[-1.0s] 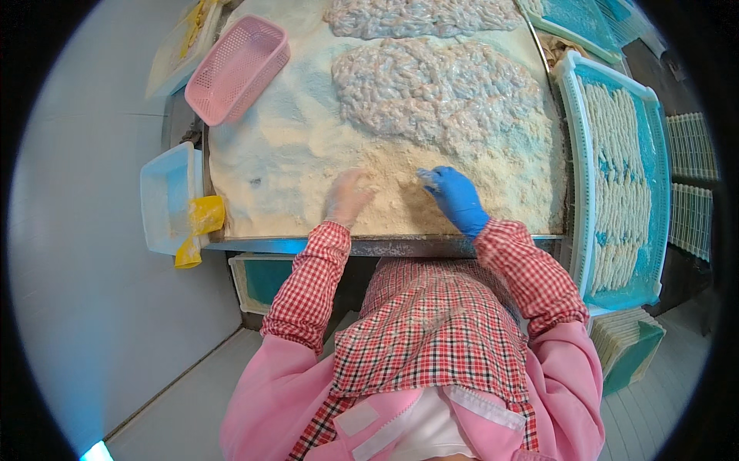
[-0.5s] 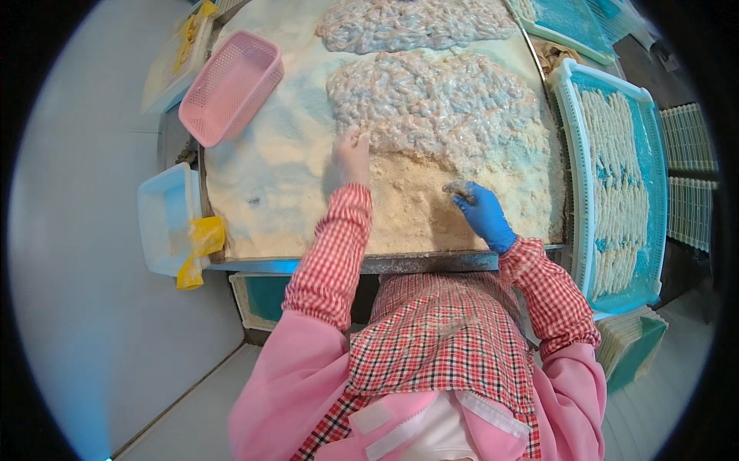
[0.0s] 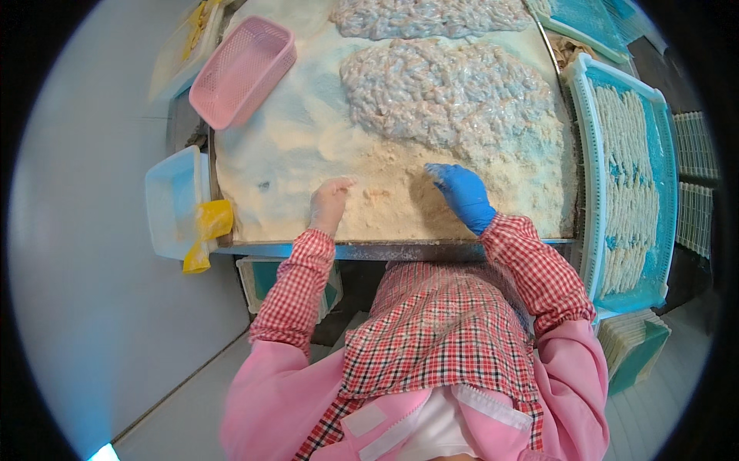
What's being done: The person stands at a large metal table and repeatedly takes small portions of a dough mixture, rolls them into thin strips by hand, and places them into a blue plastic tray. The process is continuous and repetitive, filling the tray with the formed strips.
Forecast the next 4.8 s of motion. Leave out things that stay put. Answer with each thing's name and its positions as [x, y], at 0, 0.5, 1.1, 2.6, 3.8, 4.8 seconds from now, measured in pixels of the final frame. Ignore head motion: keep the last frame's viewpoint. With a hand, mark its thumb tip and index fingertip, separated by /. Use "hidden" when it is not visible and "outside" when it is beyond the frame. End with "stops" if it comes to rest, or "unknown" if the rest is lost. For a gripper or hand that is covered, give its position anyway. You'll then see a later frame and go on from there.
small floured dough strip: [376, 192] [376, 192] [376, 192] hidden [503, 221] [670, 235]
small floured dough strip: hidden [466, 146] [470, 194] hidden [502, 199] [666, 229]
left hand: [355, 189]/[357, 182] [356, 201]/[353, 194] [367, 202]/[367, 192] [488, 184]/[484, 151] [459, 189]/[450, 157] [398, 174]/[403, 170]
right hand: [439, 180]/[432, 167] [463, 153]/[455, 144] [471, 183]/[462, 177] [498, 187]/[477, 167] [516, 177]/[499, 177] [676, 229]/[664, 219]

